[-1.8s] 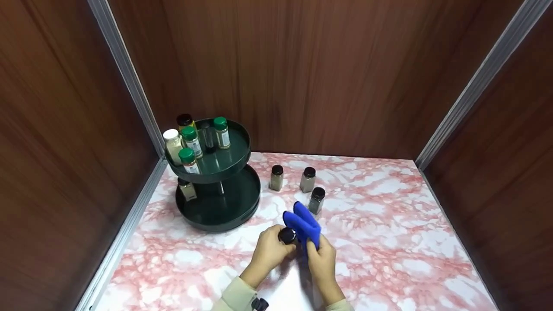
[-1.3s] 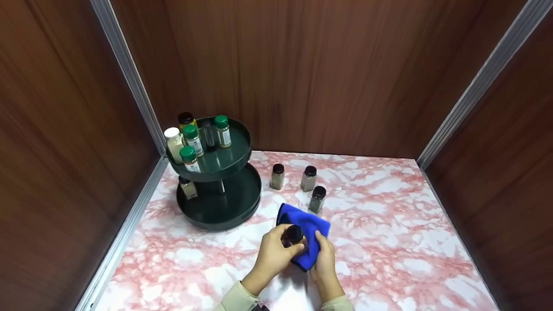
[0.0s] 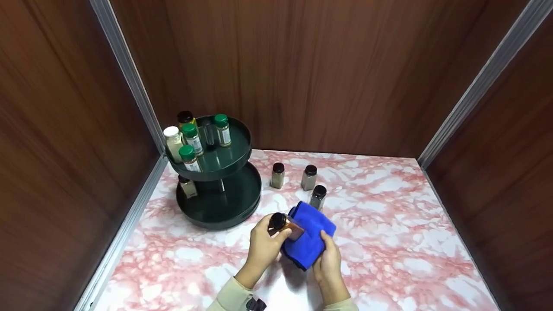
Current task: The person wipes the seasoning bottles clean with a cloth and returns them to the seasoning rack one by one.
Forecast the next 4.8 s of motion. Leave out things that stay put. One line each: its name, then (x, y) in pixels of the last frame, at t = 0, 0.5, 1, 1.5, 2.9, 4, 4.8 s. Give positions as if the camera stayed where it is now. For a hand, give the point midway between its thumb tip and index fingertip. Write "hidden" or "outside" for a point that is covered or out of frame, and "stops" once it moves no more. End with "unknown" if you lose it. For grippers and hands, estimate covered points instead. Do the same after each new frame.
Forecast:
blue cloth: (311, 234) (309, 233) (315, 225) (309, 235) (313, 243) (318, 242) (320, 242)
black-capped bottle of brown spice: (286, 226) (290, 226) (291, 231) (288, 228) (240, 208) (214, 193) (211, 190)
left hand: (291, 220) (296, 219) (296, 225) (293, 221) (247, 202) (221, 188) (217, 183)
right hand: (323, 225) (316, 224) (326, 222) (315, 227) (325, 235) (331, 235) (334, 235)

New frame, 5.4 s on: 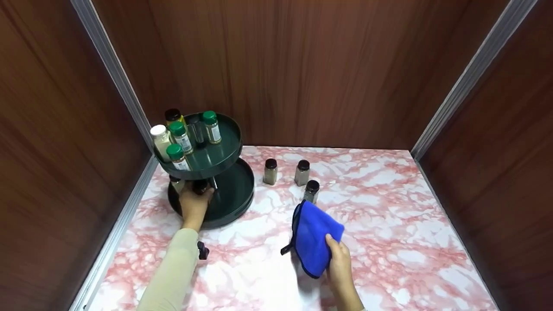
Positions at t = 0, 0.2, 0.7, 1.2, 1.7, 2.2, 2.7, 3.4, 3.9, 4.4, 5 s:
black-capped bottle of beige spice: (270, 171) (270, 171) (270, 171) (270, 171) (270, 171) (270, 171) (271, 170) (272, 169) (274, 171) (275, 179) (280, 209)
left hand: (209, 181) (208, 180) (217, 177) (241, 172) (261, 168) (271, 168) (273, 165) (277, 166) (280, 168) (280, 178) (285, 206)

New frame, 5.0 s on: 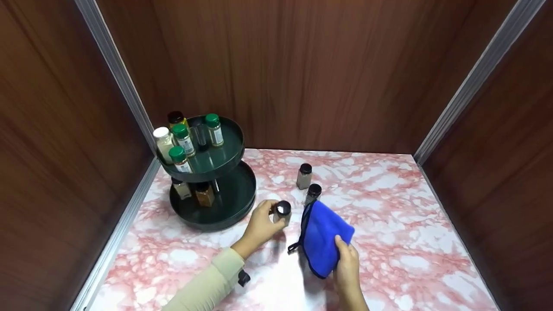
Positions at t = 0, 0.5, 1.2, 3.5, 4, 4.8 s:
blue cloth: (324, 237) (327, 230) (322, 227) (282, 228) (293, 234) (299, 232)
black-capped bottle of beige spice: (282, 213) (284, 232) (285, 241) (277, 245) (282, 243) (284, 241)
left hand: (287, 209) (288, 228) (289, 237) (292, 240) (292, 245) (293, 245)
right hand: (338, 230) (341, 224) (334, 222) (288, 233) (301, 236) (308, 229)

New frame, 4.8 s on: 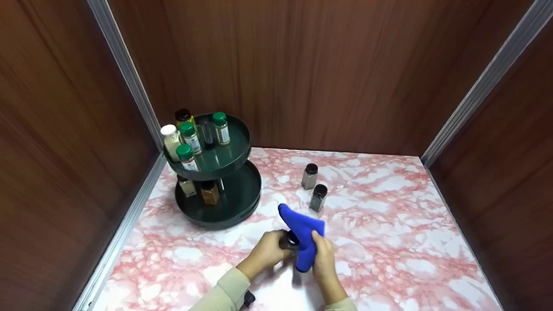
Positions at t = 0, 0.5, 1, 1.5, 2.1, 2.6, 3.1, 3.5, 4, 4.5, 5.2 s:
left hand: (298, 245) (298, 244) (297, 243) (297, 243) (299, 243) (297, 243) (298, 232) (299, 238) stops

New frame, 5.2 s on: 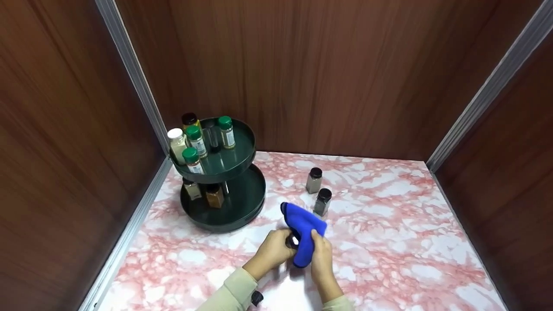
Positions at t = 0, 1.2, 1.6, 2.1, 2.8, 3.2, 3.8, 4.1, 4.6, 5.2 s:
blue cloth: (304, 229) (313, 242) (318, 244) (320, 234) (303, 232) (308, 228) (310, 230) (306, 229) (310, 227) (311, 238)
right hand: (315, 229) (321, 241) (328, 241) (333, 231) (312, 230) (317, 226) (320, 228) (315, 229) (322, 227) (321, 236)

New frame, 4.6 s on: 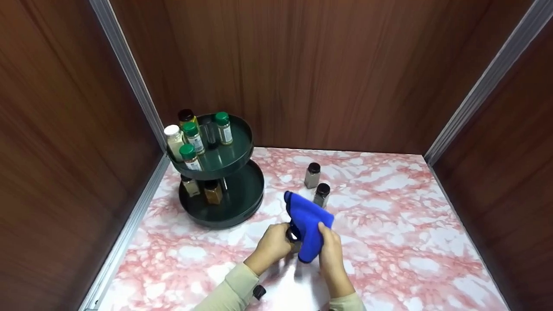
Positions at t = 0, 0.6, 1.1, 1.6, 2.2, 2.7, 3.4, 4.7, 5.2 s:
blue cloth: (308, 222) (310, 232) (317, 234) (322, 228) (308, 222) (308, 233) (309, 233) (305, 231) (310, 233)
right hand: (321, 221) (320, 231) (330, 230) (334, 226) (319, 221) (316, 230) stops

